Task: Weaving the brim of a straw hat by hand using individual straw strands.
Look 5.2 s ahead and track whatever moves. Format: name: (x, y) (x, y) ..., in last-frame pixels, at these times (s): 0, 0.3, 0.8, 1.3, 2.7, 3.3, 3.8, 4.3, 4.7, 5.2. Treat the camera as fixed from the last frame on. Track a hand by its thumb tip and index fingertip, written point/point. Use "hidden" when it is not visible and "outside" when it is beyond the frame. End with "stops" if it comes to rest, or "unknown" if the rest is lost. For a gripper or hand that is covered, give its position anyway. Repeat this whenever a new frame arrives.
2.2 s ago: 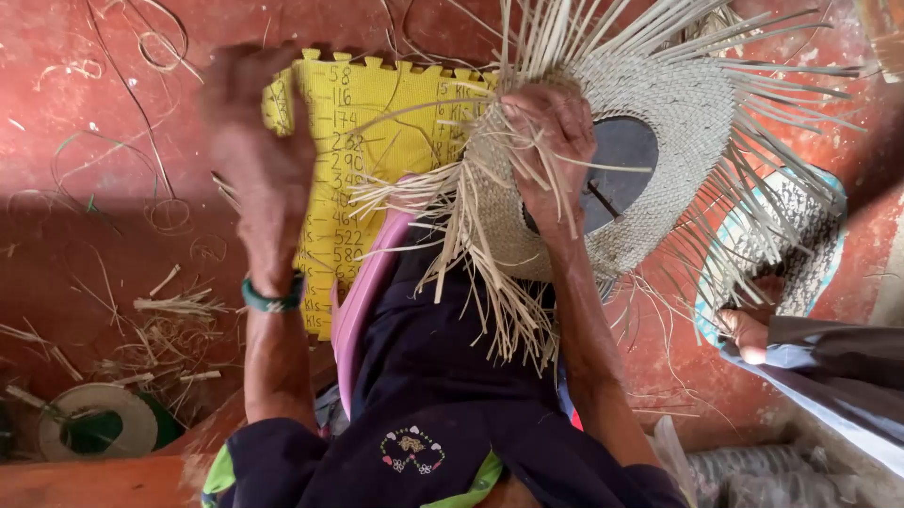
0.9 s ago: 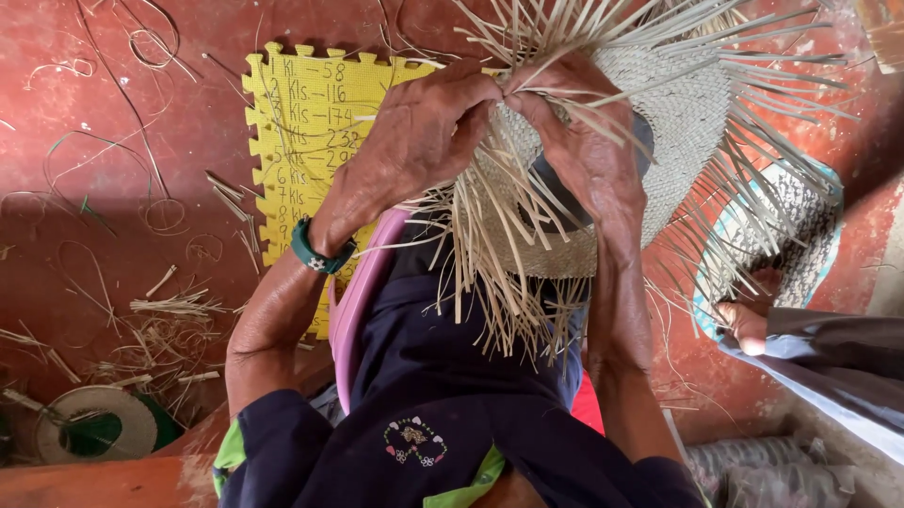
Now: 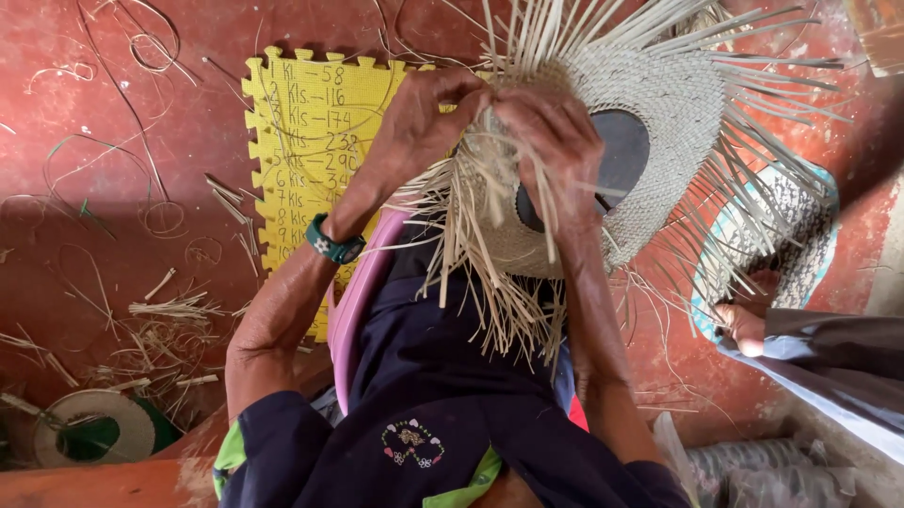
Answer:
left hand: (481, 98)/(492, 102) (484, 100)/(496, 100) (493, 105)/(503, 111) (512, 90)/(499, 110) (507, 98)/(510, 94) (522, 86)/(520, 102) (526, 106)/(475, 121) (524, 106)/(521, 87) (525, 93)/(503, 106) (497, 95)/(481, 91)
right hand: (491, 116)/(503, 111) (508, 80)/(516, 67) (505, 100)/(511, 91) (514, 111)/(521, 103) (542, 86)/(550, 68) (496, 168)/(496, 164) (485, 198)/(494, 199) (539, 119)/(547, 81) (516, 140)/(512, 154) (525, 122)/(531, 89)

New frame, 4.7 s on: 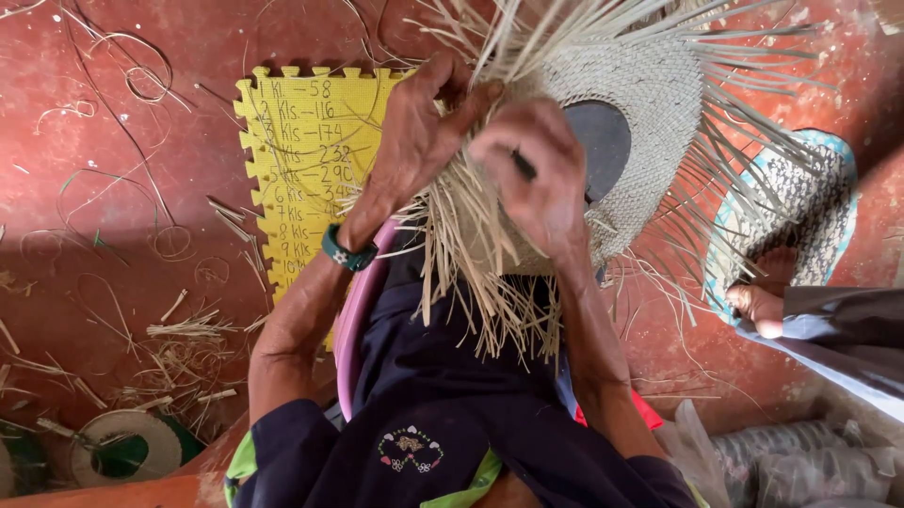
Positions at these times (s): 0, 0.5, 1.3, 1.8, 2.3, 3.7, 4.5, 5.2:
left hand: (491, 88)/(469, 104) (463, 93)/(446, 90) (443, 95)/(454, 103) (450, 95)/(460, 100) (435, 91)/(464, 91) (462, 84)/(452, 110) (468, 90)/(479, 91) (474, 92)/(498, 77)
right hand: (484, 137)/(481, 152) (498, 117)/(497, 83) (470, 103)/(474, 86) (463, 82)/(463, 65) (465, 93)/(467, 84) (487, 86)/(485, 94) (500, 90)/(492, 85) (512, 62)/(498, 76)

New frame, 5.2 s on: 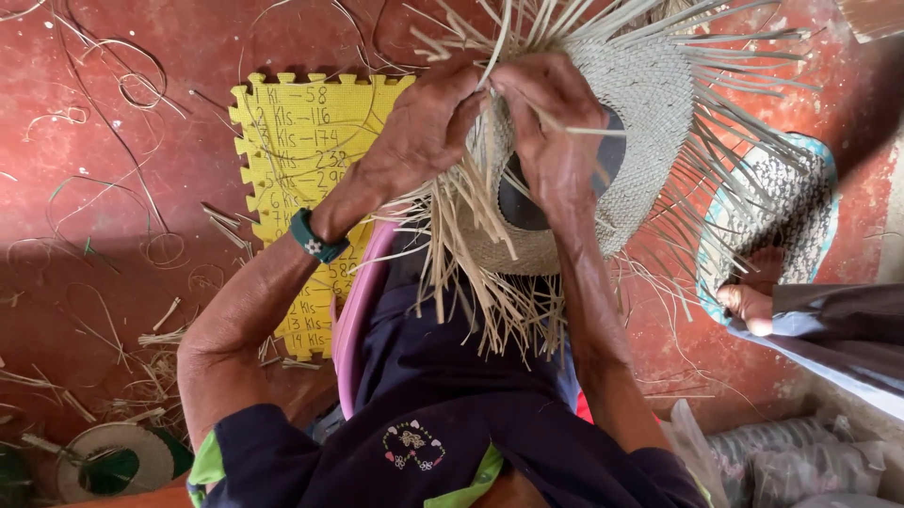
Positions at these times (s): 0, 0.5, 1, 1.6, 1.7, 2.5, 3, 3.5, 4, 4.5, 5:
woven straw hat with dark center disc: (564, 162) (563, 162) (561, 163) (561, 162) (560, 162) (566, 161) (573, 161) (577, 177) (580, 177) (568, 179) (567, 174)
left hand: (475, 97)/(497, 84) (469, 98)/(500, 67) (482, 90)/(489, 96) (483, 84)/(490, 78) (481, 82)/(499, 74) (492, 91)/(495, 89) outside (527, 89)/(476, 118) (529, 97)/(509, 94) (502, 102)/(498, 106) (502, 103)/(486, 130)
right hand: (512, 69)/(498, 82) (497, 97)/(504, 69) (557, 102)/(526, 89) (512, 77)/(514, 45) (503, 79)/(505, 61) (503, 138)/(504, 94) (445, 190)/(442, 157) (445, 219)/(452, 183) (533, 299)/(521, 301) (537, 260)/(575, 230) (526, 273)/(541, 255)

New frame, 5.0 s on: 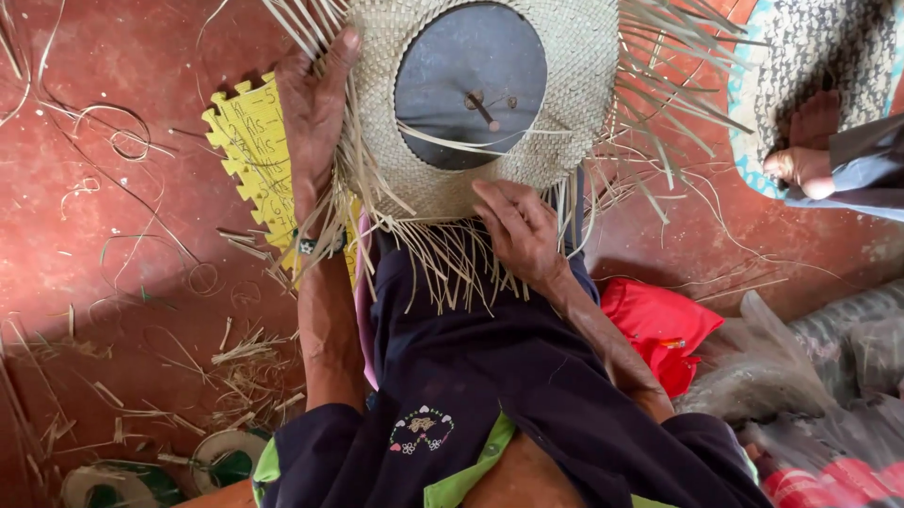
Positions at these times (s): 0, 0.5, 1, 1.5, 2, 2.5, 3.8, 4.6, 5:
woven straw hat with dark center disc: (470, 86) (465, 84) (464, 85) (460, 84) (462, 85) (464, 83) (460, 83) (444, 92) (439, 93)
short straw strand: (449, 144) (440, 157) (454, 164) (453, 159) (453, 159) (453, 159) (420, 152) (253, 74) (348, 79)
left hand: (359, 33)/(364, 70) (354, 32)/(334, 87) (334, 68)/(326, 95) (328, 60)/(320, 89) (338, 47)/(328, 90) (332, 44)/(286, 9) (336, 70)/(295, 47) (273, 82)/(296, 72) (276, 83)/(285, 67)
right hand: (477, 205)/(479, 182) (471, 178)/(470, 165) (518, 197)/(499, 189) (479, 155)/(474, 119) (498, 117)/(497, 103) (499, 92)/(513, 98) (449, 172)/(442, 164) (302, 62)/(303, 72) (370, 103)/(398, 79)

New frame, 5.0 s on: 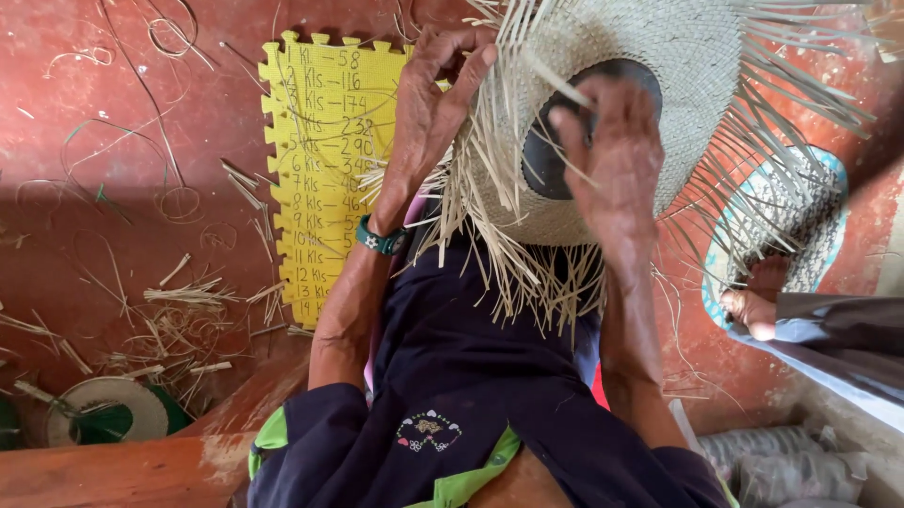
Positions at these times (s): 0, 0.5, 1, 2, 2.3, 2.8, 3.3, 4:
short straw strand: (559, 83) (579, 130) (457, 164) (246, 76) hidden hidden hidden hidden
long straw strand: hidden hidden hidden hidden hidden hidden (370, 157) (332, 151)
left hand: (492, 56)/(493, 46) (498, 59)/(493, 48) (487, 203)/(507, 136) (239, 109)/(234, 94) (324, 151)/(324, 151) (433, 148)/(433, 138) (415, 146)/(418, 143) (392, 129)/(393, 149)
right hand: (554, 111)/(580, 102) (581, 153)/(581, 150) (479, 194)/(474, 186) (660, 176)/(622, 188) (683, 116)/(661, 111) (581, 125)/(575, 127) (582, 127)/(573, 133) (585, 126)/(570, 126)

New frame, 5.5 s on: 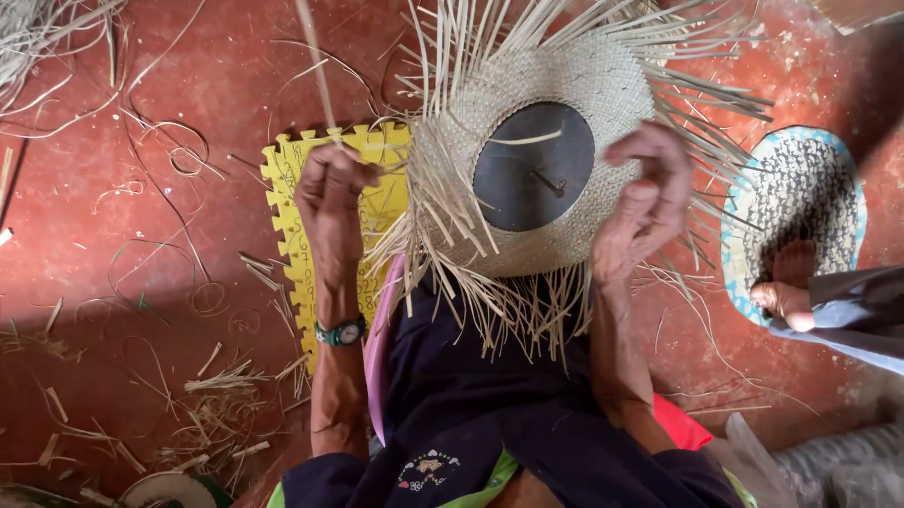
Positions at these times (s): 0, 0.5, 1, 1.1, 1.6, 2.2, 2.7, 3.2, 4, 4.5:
long straw strand: (319, 73) (318, 40) (229, 230) (203, 286) (561, 149) (521, 89) (551, 106) (572, 168) (640, 190) (447, 255)
left hand: (343, 157)/(357, 158) (330, 125)/(345, 125) (193, 171)/(211, 163) (376, 189)/(394, 185) (491, 219)/(503, 224) (457, 207)/(474, 219) (472, 234)/(490, 254) (516, 307)/(534, 299) (522, 425)/(523, 423) (429, 290)/(450, 299)
right hand: (637, 178)/(630, 137) (533, 175)/(530, 171) (521, 170)/(542, 151) (535, 181)/(584, 135) (617, 85)/(587, 101) (487, 183)/(465, 185) (476, 243)/(481, 206) (577, 231)/(570, 160) outside (666, 105)/(643, 81)

